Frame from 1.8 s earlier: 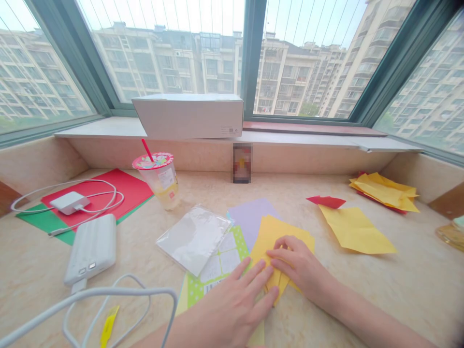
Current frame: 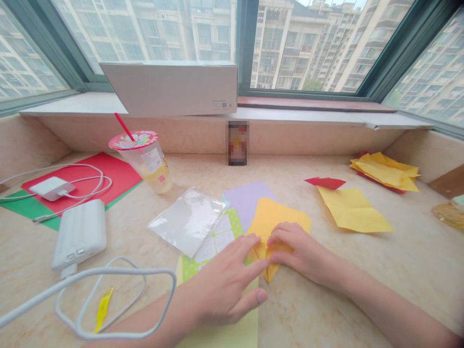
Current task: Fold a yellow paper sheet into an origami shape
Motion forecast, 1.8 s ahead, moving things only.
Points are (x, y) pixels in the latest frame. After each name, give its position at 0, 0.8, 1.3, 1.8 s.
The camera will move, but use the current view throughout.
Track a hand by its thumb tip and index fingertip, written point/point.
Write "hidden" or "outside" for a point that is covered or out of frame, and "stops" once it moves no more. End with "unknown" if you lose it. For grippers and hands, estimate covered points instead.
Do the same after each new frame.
left hand: (266, 300)/(275, 262) (261, 278)/(260, 269) (261, 275)/(260, 270) (251, 255)/(254, 255)
right hand: (271, 256)/(269, 251) (271, 244)/(264, 237) (268, 243)/(265, 246) (267, 243)/(267, 248)

